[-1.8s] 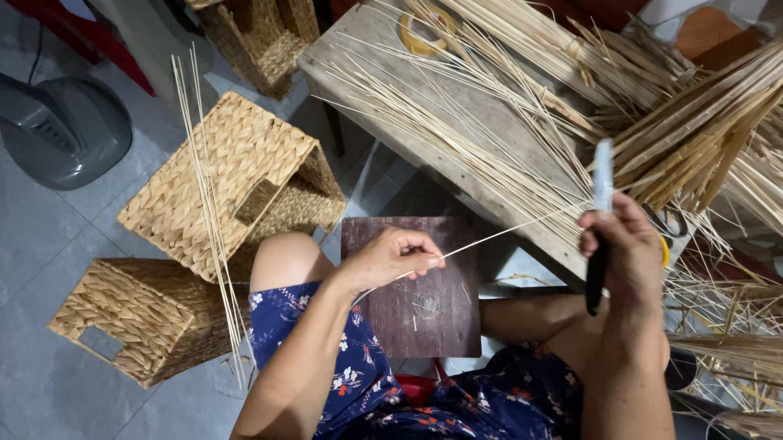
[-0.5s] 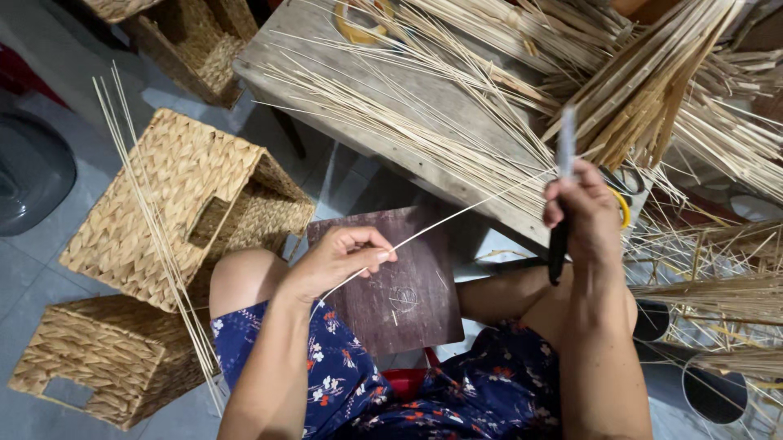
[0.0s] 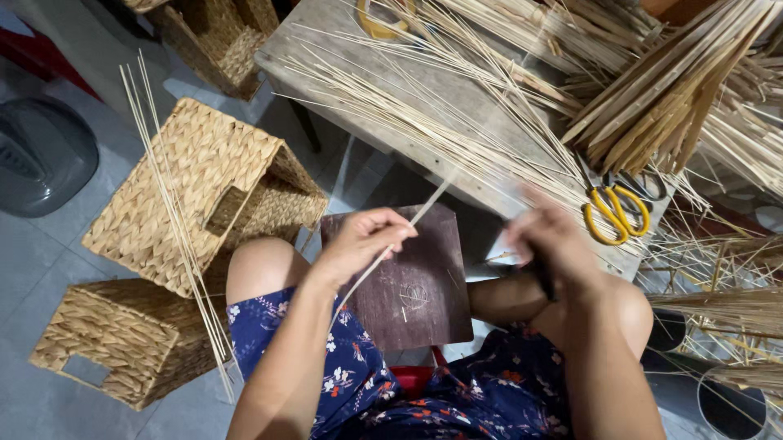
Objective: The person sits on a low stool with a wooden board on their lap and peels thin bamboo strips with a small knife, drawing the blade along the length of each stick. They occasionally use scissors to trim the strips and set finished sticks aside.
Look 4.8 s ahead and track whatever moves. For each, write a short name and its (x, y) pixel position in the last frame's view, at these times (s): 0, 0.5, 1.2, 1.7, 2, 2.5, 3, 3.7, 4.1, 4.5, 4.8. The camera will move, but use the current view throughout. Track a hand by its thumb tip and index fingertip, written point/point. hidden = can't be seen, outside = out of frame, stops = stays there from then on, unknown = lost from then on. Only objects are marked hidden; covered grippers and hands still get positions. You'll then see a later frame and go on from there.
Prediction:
small black-handled knife: (529, 238) (489, 233) (643, 206) (452, 275) (460, 245) (504, 229) (479, 241) (486, 236) (544, 215) (655, 215) (642, 220)
thin bamboo strip: (410, 225) (474, 207) (409, 220) (307, 152) (370, 193) (438, 195) (454, 203) (503, 185) (502, 196) (499, 211) (495, 199)
left hand: (407, 231)/(412, 234) (422, 248)/(428, 253) (385, 243)/(393, 244) (373, 191)/(377, 185) (394, 198)/(399, 194) (390, 213)/(393, 202) (419, 223)/(419, 220) (434, 229)/(431, 225) (420, 231)/(420, 227) stops
right hand: (525, 221)/(517, 186) (482, 227)/(471, 206) (646, 184)/(654, 158) (448, 271)/(428, 241) (451, 235)/(440, 202) (501, 218)/(490, 187) (473, 232)/(465, 198) (477, 227)/(468, 204) (539, 202)/(533, 182) (665, 188)/(677, 170) (645, 200)/(655, 163)

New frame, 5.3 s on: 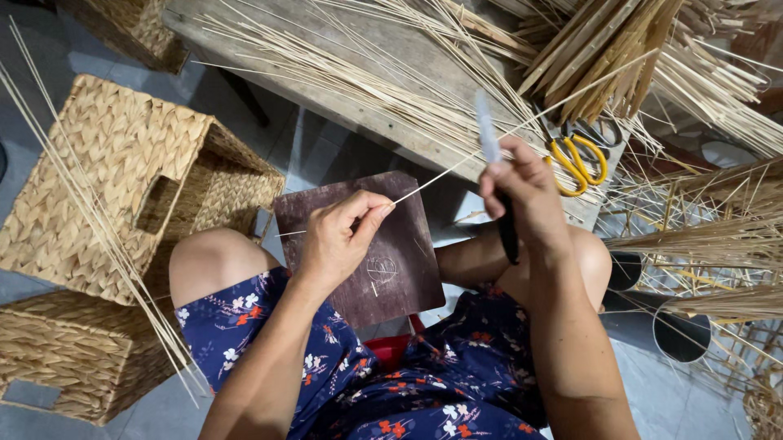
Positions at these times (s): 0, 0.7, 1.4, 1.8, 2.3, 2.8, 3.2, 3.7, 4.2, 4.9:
small black-handled knife: (498, 177) (595, 168) (502, 177) (593, 164) (551, 181) (463, 199) (556, 171) (601, 172) (583, 172) (519, 159)
thin bamboo strip: (471, 155) (449, 148) (471, 157) (463, 174) (461, 149) (470, 157) (464, 171) (333, 140) (32, 187) hidden
left hand: (387, 208)/(385, 202) (370, 199)/(370, 197) (380, 206)/(380, 202) (374, 208)/(375, 204) (373, 201)/(373, 198) (391, 209)/(391, 204) (377, 209)/(377, 205) (322, 190)/(334, 184) (58, 211)/(70, 218) (168, 192)/(143, 174)
right hand: (493, 163)/(489, 146) (597, 146)/(601, 120) (500, 162)/(496, 144) (596, 141)/(600, 128) (545, 170)/(551, 132) (459, 186)/(454, 167) (562, 153)/(565, 136) (628, 143)/(637, 143) (597, 140)/(603, 144) (506, 137)/(511, 126)

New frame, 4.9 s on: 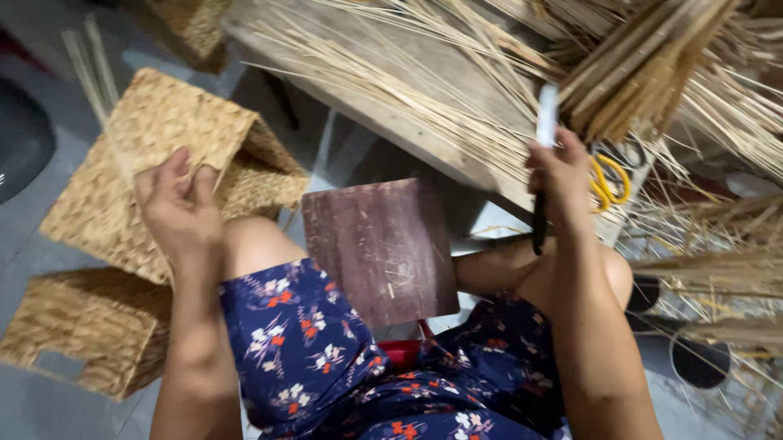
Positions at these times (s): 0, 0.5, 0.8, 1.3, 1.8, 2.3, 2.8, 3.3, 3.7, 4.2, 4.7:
small black-handled knife: (543, 169) (508, 172) (511, 158) (521, 148) (526, 147) (527, 139) (535, 148) (453, 205) (451, 203) (460, 201) (523, 178)
thin bamboo strip: hidden hidden hidden hidden hidden (417, 70) (448, 55) (361, 71) (384, 101) (472, 138) (458, 167)
left hand: (211, 175)/(192, 156) (394, 171)/(394, 161) (391, 171)/(393, 163) (392, 173)/(393, 164) (394, 176)/(395, 168) (396, 177)/(397, 167) (408, 176)/(411, 158) (408, 165)/(413, 150) (380, 157)/(386, 142) (405, 198)/(411, 202) (369, 214)/(376, 218)
right hand: (532, 147)/(537, 137) (488, 151)/(499, 141) (492, 140)/(505, 136) (503, 133)/(515, 133) (507, 134)/(511, 140) (512, 126)/(514, 136) (517, 130)/(517, 140) (436, 187)/(432, 191) (432, 180)/(419, 176) (447, 184)/(440, 162) (515, 155)/(513, 140)

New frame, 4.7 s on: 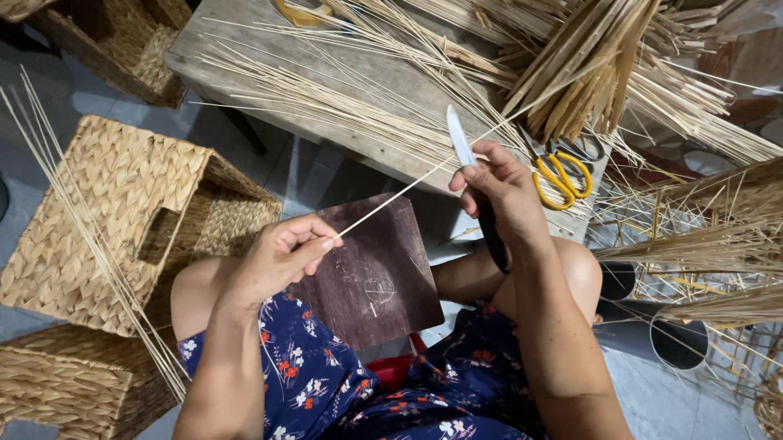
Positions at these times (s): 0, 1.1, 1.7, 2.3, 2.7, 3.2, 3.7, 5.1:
small black-handled knife: (478, 188) (458, 292) (434, 332) (428, 344) (481, 313) (528, 290) (466, 350) (474, 323)
thin bamboo strip: (414, 185) (390, 236) (418, 291) (394, 334) (383, 350) (358, 365) (378, 346) (361, 376)
left hand: (331, 242)/(339, 244) (328, 352)/(336, 343) (348, 362)/(352, 360) (369, 362)/(372, 356) (348, 381)/(349, 378) (315, 397)/(320, 393) (352, 376)/(363, 378) (345, 388)/(352, 384)
right hand: (467, 167)/(464, 152) (466, 294)/(439, 239) (423, 328)/(405, 299) (425, 341)/(409, 313) (475, 305)/(463, 283) (528, 275)/(516, 256) (467, 338)/(447, 294) (465, 311)/(453, 291)

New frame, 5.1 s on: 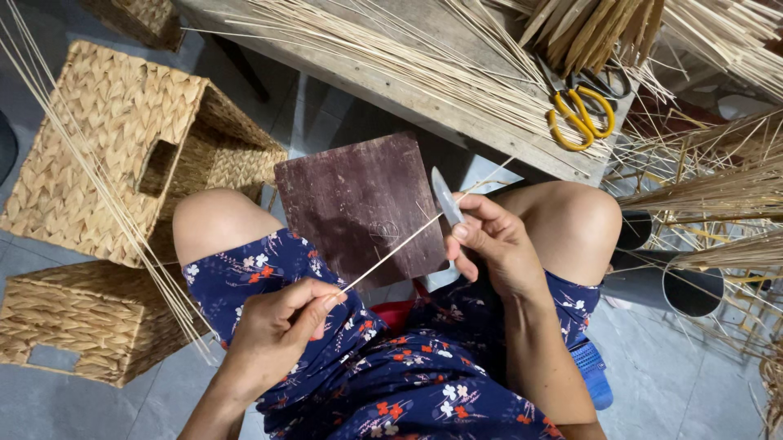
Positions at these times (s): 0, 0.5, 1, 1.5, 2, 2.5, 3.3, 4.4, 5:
small black-handled knife: (466, 240) (537, 218) (438, 266) (441, 258) (485, 231) (580, 212) (451, 247) (522, 232) (469, 243)
thin bamboo strip: (349, 287) (335, 294) (353, 278) (358, 279) (345, 286) (309, 281) (332, 285) (310, 277) (319, 286)
left hand: (333, 299)/(341, 297) (302, 316)/(311, 311) (339, 292)/(348, 288) (344, 292)/(351, 287) (327, 299)/(335, 293) (291, 302)/(303, 297) (313, 300)/(319, 295) (289, 299)/(296, 287) (299, 306)/(306, 295)
right hand: (457, 227)/(446, 208) (544, 190)/(534, 173) (439, 260)/(427, 221) (434, 250)/(422, 224) (479, 223)/(468, 202) (580, 188)/(576, 162) (442, 236)/(429, 213) (516, 218)/(542, 155) (455, 234)/(468, 167)

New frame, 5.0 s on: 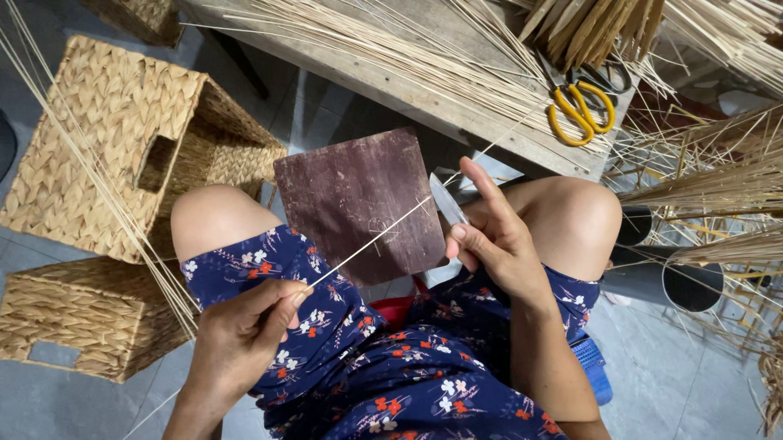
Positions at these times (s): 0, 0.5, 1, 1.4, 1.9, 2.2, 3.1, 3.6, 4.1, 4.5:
small black-handled knife: (469, 238) (479, 223) (588, 205) (647, 196) (456, 248) (465, 230) (469, 238) (471, 249) (464, 243) (549, 199)
thin bamboo strip: (318, 281) (318, 285) (322, 300) (298, 289) (308, 287) (308, 290) (317, 277) (324, 282) (328, 289) (323, 289)
left hand: (299, 300)/(305, 290) (301, 304)/(306, 292) (300, 314)/(311, 306) (274, 310)/(284, 298) (290, 304)/(300, 298) (289, 306)/(299, 300) (277, 312)/(279, 293) (274, 321)/(285, 311) stops
right hand: (454, 229)/(468, 162) (473, 214)/(475, 169) (593, 177)/(633, 135) (660, 171)/(706, 131) (441, 239)/(459, 171) (460, 218)/(468, 171) (450, 235)/(455, 162) (454, 243)/(459, 172) (450, 238)/(445, 191) (547, 187)/(579, 135)

